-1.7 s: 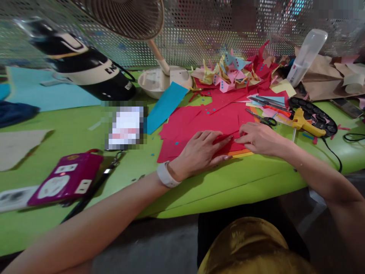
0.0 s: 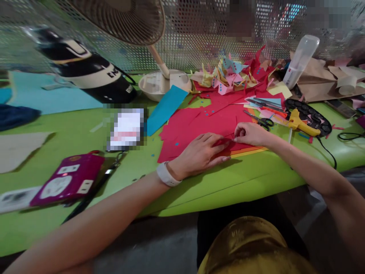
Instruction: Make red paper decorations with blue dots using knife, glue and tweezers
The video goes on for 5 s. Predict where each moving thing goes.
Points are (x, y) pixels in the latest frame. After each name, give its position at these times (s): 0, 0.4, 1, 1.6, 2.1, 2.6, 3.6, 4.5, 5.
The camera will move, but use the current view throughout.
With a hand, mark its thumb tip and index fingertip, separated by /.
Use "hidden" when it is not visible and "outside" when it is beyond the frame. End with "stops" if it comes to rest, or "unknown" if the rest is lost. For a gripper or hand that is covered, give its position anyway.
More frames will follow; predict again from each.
folded red origami paper: (229, 142) (230, 141) (232, 140) (232, 141) (229, 141) (228, 140) (229, 131) (227, 132) (230, 132)
left hand: (227, 159)/(229, 144) (224, 161)/(227, 148) (243, 140)/(225, 150) (240, 144)/(221, 151) (229, 149)/(212, 154) (229, 148)/(213, 155) (227, 131)/(228, 132) (227, 133)/(223, 130) (229, 135)/(227, 132)
right hand: (235, 141)/(235, 137) (235, 141)/(236, 138) (237, 139)/(236, 137) (237, 139)/(237, 136) (236, 138)/(236, 136) (234, 133)/(238, 134) (240, 126)/(230, 127) (240, 127)/(230, 131) (236, 126)/(232, 128)

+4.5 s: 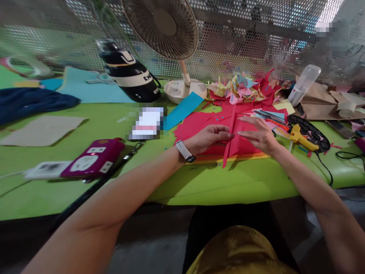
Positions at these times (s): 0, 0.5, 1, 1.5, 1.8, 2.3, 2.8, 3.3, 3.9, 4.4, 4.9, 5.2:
folded red origami paper: (233, 137) (236, 137) (238, 138) (239, 139) (240, 140) (240, 140) (240, 140) (239, 140) (240, 141) (237, 149) (235, 153) (232, 153)
left hand: (234, 137)/(229, 134) (235, 139)/(233, 137) (238, 142)/(237, 137) (240, 144)/(240, 138) (241, 144)/(241, 139) (242, 146)/(243, 139) (242, 141)/(241, 140) (241, 141)/(241, 140) (242, 142)/(241, 142) (240, 147)/(238, 147) (239, 153)/(230, 154) (238, 152)/(226, 153)
right hand: (245, 134)/(235, 136) (241, 132)/(238, 134) (241, 132)/(238, 134) (239, 132)/(239, 129) (238, 133)/(239, 126) (240, 133)/(239, 127) (238, 134)/(240, 124) (238, 133)/(241, 125) (238, 133)/(241, 127) (238, 140)/(244, 144) (241, 151)/(243, 153) (247, 143)/(246, 148)

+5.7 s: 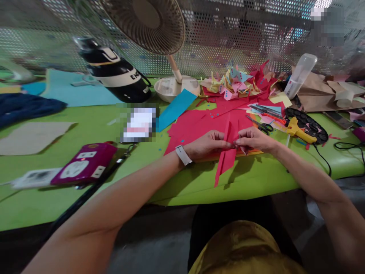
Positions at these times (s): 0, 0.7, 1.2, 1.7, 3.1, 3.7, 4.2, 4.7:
folded red origami paper: (229, 148) (232, 145) (231, 131) (231, 130) (233, 130) (232, 133) (232, 133) (232, 136)
left hand: (234, 146)/(229, 148) (229, 144)/(225, 145) (230, 132)/(227, 134) (230, 131)/(226, 136) (233, 132)/(226, 139) stops
right hand: (233, 144)/(239, 148) (236, 137)/(242, 141) (232, 132)/(237, 133) (237, 133)/(231, 133) (236, 125)/(242, 136) (231, 133)/(242, 140) (230, 137)/(238, 141) (231, 139)/(238, 143)

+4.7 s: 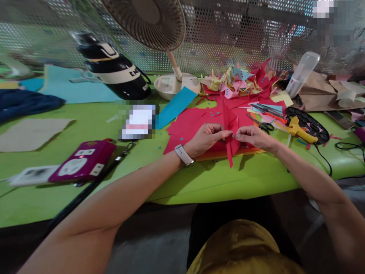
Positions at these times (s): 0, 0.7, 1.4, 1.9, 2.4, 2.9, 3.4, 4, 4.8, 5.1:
folded red origami paper: (232, 135) (231, 140) (232, 139) (233, 140) (232, 141) (233, 127) (229, 121) (230, 123) stops
left hand: (233, 133)/(227, 139) (231, 139)/(220, 143) (231, 139)/(222, 143) (231, 140)/(225, 145) unknown
right hand: (231, 138)/(238, 142) (235, 143)/(234, 146) (234, 142)/(237, 145) (235, 141)/(237, 145) (235, 143)/(238, 145) (236, 125)/(243, 134) (241, 135)/(229, 122) (232, 145)/(227, 143) (233, 147)/(228, 143) (232, 143)/(229, 141)

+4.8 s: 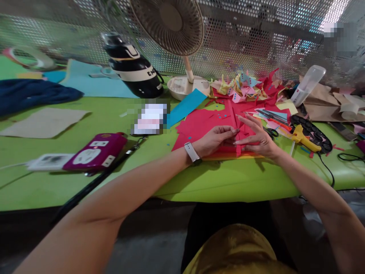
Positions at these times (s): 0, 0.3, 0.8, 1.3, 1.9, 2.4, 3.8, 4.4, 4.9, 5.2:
right hand: (239, 150)/(235, 145) (238, 146)/(236, 144) (237, 140)/(238, 141) (240, 136)/(245, 138) (242, 137)/(246, 139) (241, 138)/(246, 140) (238, 134)/(241, 139) (240, 134)/(241, 139) (242, 130)/(249, 140) (243, 129)/(249, 138)

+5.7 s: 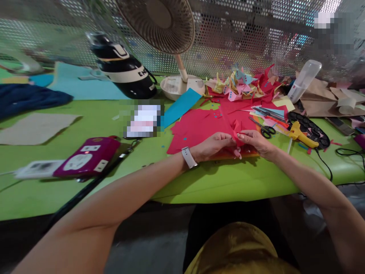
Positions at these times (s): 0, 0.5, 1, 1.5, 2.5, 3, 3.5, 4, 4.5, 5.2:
folded red origami paper: (236, 132) (236, 133) (236, 132) (238, 131) (242, 129) (241, 133) (241, 134) (239, 133) (236, 132) (232, 132)
left hand: (240, 142)/(237, 149) (240, 147)/(240, 156) (237, 148)/(238, 154) (237, 148)/(238, 153) (239, 139)/(235, 135) (243, 144)/(239, 128) (242, 141)/(238, 129) (236, 137)/(239, 137) (232, 138)/(235, 136) (235, 136)/(236, 133)
right hand: (237, 136)/(239, 144) (234, 138)/(239, 144) (234, 138)/(239, 142) (234, 138)/(239, 142) (241, 124)/(243, 135) (240, 123)/(242, 141) (237, 129)/(241, 140) (253, 115)/(247, 119) (240, 131)/(240, 122) (236, 135)/(235, 138)

